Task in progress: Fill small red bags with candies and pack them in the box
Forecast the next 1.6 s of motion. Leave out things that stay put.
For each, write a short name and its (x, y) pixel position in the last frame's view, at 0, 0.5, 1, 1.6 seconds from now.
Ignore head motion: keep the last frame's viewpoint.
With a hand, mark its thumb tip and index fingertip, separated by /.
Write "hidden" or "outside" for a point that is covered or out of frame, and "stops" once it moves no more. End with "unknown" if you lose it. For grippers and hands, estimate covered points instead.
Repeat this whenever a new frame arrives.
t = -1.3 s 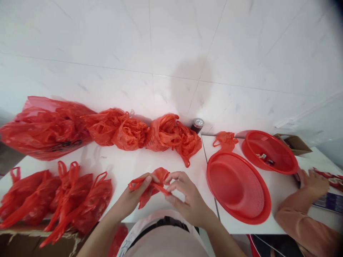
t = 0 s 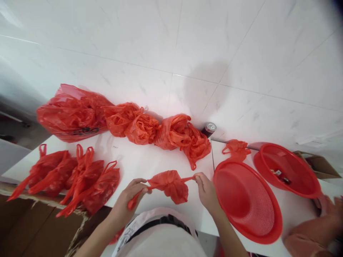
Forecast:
small red plastic bag: (171, 186) (173, 207) (173, 211) (165, 214)
left hand: (147, 190)/(152, 196) (167, 192)/(173, 187) (163, 200)/(169, 202) (136, 217)/(143, 227)
right hand: (198, 175)/(195, 179) (190, 183)/(186, 187) (196, 186)/(194, 192) (183, 182)/(183, 188)

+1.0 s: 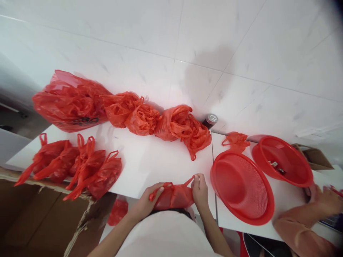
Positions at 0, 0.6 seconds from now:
small red plastic bag: (174, 197) (167, 200)
left hand: (164, 187)/(170, 189) (139, 202)/(145, 211)
right hand: (196, 175)/(194, 180) (184, 171)/(183, 177)

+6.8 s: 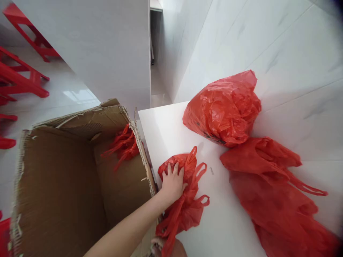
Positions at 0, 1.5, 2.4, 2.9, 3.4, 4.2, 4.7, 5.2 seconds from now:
knotted red candy bag: (177, 168) (133, 163) (130, 158) (128, 154) stops
knotted red candy bag: (185, 194) (185, 194) (133, 184) (134, 169) (135, 159) (131, 163) stops
knotted red candy bag: (189, 216) (189, 216) (189, 216) (189, 216) (189, 216) (179, 216) (119, 195) (135, 171)
left hand: (188, 183)/(186, 170) (129, 164)/(130, 157) (114, 184)/(126, 171) unknown

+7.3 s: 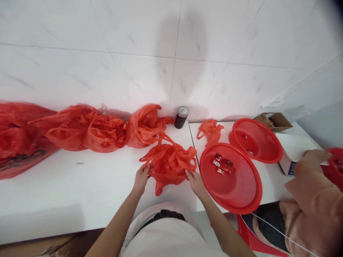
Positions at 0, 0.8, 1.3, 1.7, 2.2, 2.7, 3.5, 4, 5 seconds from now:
red bag stuffed with empty bags: (168, 164) (160, 166) (162, 162) (171, 150) stops
small red plastic bag: (185, 157) (187, 146) (185, 155) (182, 164) (160, 167) (160, 183) (165, 192) (172, 189) (168, 193)
handful of wrapped candies: (223, 163) (223, 163) (223, 163) (223, 163) (223, 163) (223, 163) (217, 159) (214, 157) (171, 191)
left hand: (150, 163)/(152, 164) (142, 169)/(136, 163) (165, 179)/(171, 170) (166, 163)/(167, 154) (116, 179)/(115, 177) (158, 190)/(161, 190) (148, 187)/(145, 175) (149, 182)/(144, 174) (146, 192)/(140, 178)
right hand: (185, 170)/(183, 178) (198, 152)/(195, 152) unknown

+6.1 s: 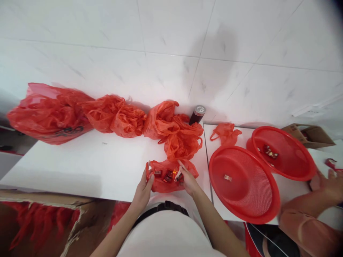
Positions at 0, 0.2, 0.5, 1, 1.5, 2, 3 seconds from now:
small red plastic bag: (169, 176) (170, 176) (169, 177) (170, 177) (166, 177) (163, 185) (160, 192)
handful of wrapped candies: (170, 176) (170, 175) (164, 177) (164, 177) (164, 177) (154, 185) hidden
left hand: (153, 174)/(147, 162) (153, 174)/(148, 162) (152, 175)/(146, 163) (148, 180)/(145, 173) (144, 178)/(145, 175) (127, 182)/(129, 182) (160, 186)/(164, 201)
right hand: (180, 166)/(179, 161) (178, 165)/(177, 161) (194, 163)/(191, 159) (222, 173)/(220, 173) (185, 172)/(186, 162) (199, 171)/(199, 165) (171, 205)/(167, 204)

